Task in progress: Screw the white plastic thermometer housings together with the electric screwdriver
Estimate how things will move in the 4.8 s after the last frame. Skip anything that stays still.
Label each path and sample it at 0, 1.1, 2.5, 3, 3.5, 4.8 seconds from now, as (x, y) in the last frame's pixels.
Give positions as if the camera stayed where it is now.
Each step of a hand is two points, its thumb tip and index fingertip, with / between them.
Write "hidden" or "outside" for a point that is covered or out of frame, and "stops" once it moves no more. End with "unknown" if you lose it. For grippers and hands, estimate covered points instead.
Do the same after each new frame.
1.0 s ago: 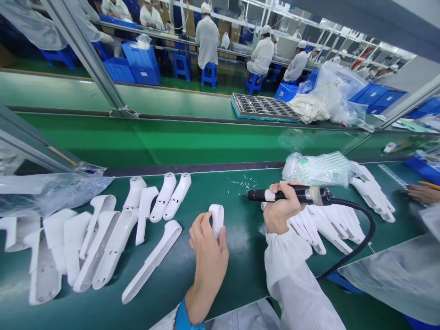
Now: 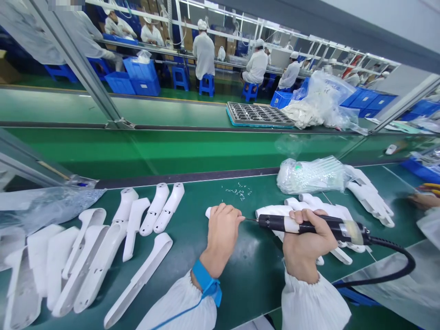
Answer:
black electric screwdriver: (311, 226) (315, 235) (341, 288) (327, 264) (353, 276) (337, 287)
white thermometer housing: (210, 214) (210, 214) (236, 249) (229, 243) (222, 237) (219, 230)
left hand: (243, 214)/(242, 218) (240, 224)/(238, 214) (231, 219)/(246, 234) unknown
right hand: (309, 211)/(315, 216) (314, 219)/(321, 224) (309, 261)/(322, 264) (334, 254)/(343, 255) (338, 257)/(348, 258) (349, 286)/(364, 282)

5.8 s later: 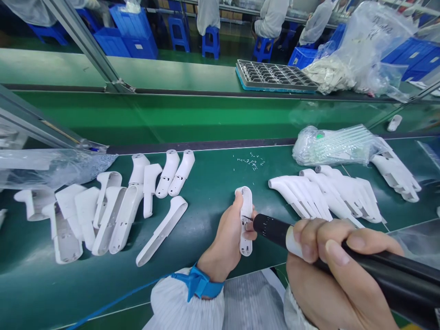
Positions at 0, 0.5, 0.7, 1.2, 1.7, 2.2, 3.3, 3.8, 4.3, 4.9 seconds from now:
black electric screwdriver: (344, 256) (382, 258) (423, 261) outside (406, 237) (318, 191) (341, 226) (345, 233) (350, 242) (349, 253)
white thermometer housing: (245, 221) (261, 217) (271, 208) (289, 184) (295, 183) stops
white thermometer housing: (181, 173) (181, 173) (181, 173) (181, 173) (181, 173) (181, 173) (181, 173) (203, 157) (241, 213) (245, 214)
left hand: (243, 187)/(255, 208) (263, 187)/(264, 210) (268, 192)/(261, 206) (291, 197)/(279, 198) (285, 206)/(284, 212) (235, 209)/(238, 214) (243, 204)/(243, 201) (209, 162)/(201, 162) (241, 184)/(252, 199) (246, 186)/(256, 203)
right hand: (329, 244)/(358, 250) (362, 238)/(381, 242) (419, 243)/(420, 243) outside (403, 219)/(413, 227) (315, 174)/(320, 182) (341, 213)/(349, 213) unknown

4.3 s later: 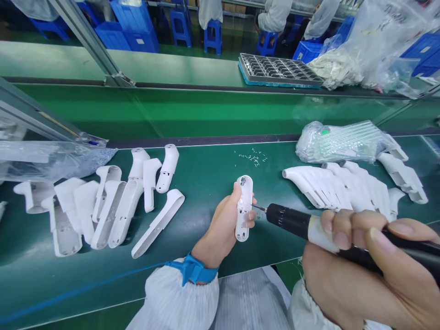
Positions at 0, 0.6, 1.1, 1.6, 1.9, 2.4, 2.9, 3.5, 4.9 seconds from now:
black electric screwdriver: (361, 240) (360, 251) (351, 252) (356, 239) (335, 192) (289, 163) (345, 194) (354, 210) (367, 234)
white thermometer housing: (243, 208) (247, 210) (249, 209) (250, 203) (233, 191) (224, 194) (226, 196) (230, 199) (235, 189)
left hand: (243, 179)/(255, 195) (248, 181)/(258, 199) (249, 181)/(257, 204) (260, 188)/(257, 204) (228, 200)/(231, 186) (224, 203)/(216, 188) (243, 193)/(246, 184) (247, 194)/(248, 204) (230, 191)/(232, 195)
right hand: (368, 235)/(396, 234) (352, 242)/(389, 242) (338, 241)/(374, 244) (340, 221)/(358, 221) (328, 175)/(337, 180) (285, 150)/(293, 154) (339, 179)/(352, 180) (354, 197)/(367, 195) (380, 227)/(399, 222)

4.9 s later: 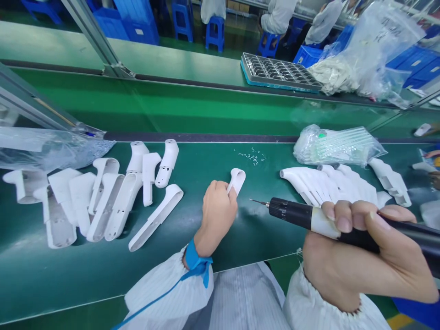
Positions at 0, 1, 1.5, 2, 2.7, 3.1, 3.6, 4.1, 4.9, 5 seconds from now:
black electric screwdriver: (357, 229) (337, 247) (363, 245) (393, 216) (360, 207) (343, 202) (335, 208) (344, 217) (317, 226) (322, 226)
white thermometer housing: (234, 186) (242, 209) (266, 202) (292, 196) stops
white thermometer housing: (157, 217) (157, 217) (157, 217) (157, 217) (157, 217) (157, 217) (157, 217) (164, 202) (163, 198) (163, 198)
left hand: (229, 188)/(231, 192) (242, 182)/(249, 201) (266, 192)/(264, 207) (283, 199)/(284, 204) (238, 201)/(242, 198) (250, 192)/(251, 197) (251, 197)/(246, 205) (190, 200)/(177, 191) (218, 214)/(223, 206) (227, 220)/(233, 212)
right hand: (369, 223)/(386, 219) (317, 235)/(346, 235) (357, 238)/(378, 240) (375, 194)/(393, 200) unknown

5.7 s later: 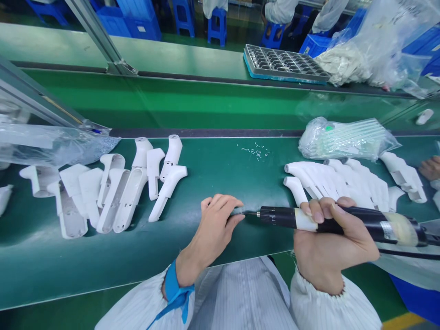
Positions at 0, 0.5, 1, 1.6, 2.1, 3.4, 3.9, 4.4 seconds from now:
black electric screwdriver: (337, 223) (332, 229) (324, 224) (332, 225) (348, 223) (350, 227) (359, 239) (370, 256)
white thermometer housing: (167, 192) (167, 192) (167, 192) (167, 192) (167, 192) (167, 192) (208, 187) (241, 209)
left hand: (241, 213)/(244, 212) (228, 202)/(232, 209) (237, 220)/(242, 217) (238, 211)/(240, 217) (242, 190)/(245, 203) (206, 189)/(193, 180) (217, 179)/(215, 191) (244, 177)/(254, 192)
right hand: (337, 209)/(342, 209) (326, 215)/(330, 214) (323, 210)/(327, 211) (333, 213)/(338, 211) (348, 213)/(356, 210) (357, 222)/(371, 218) unknown

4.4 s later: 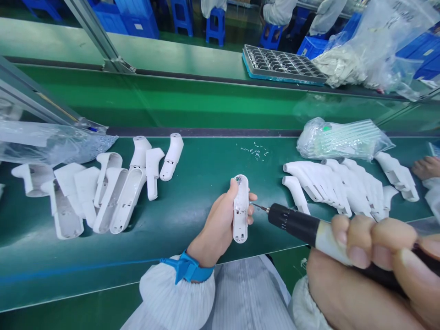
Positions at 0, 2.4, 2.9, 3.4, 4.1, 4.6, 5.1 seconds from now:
black electric screwdriver: (368, 251) hidden (360, 206) (360, 209) (356, 212) (356, 213) (362, 229)
white thermometer housing: (241, 208) (215, 172) (216, 183) (216, 183) (216, 183) (216, 183) (228, 188)
left hand: (244, 176)/(253, 191) (227, 193)/(228, 179) (256, 193)/(258, 196) (255, 194)/(257, 199) (255, 193)/(253, 201) (250, 195)/(250, 187) (232, 174)/(239, 185)

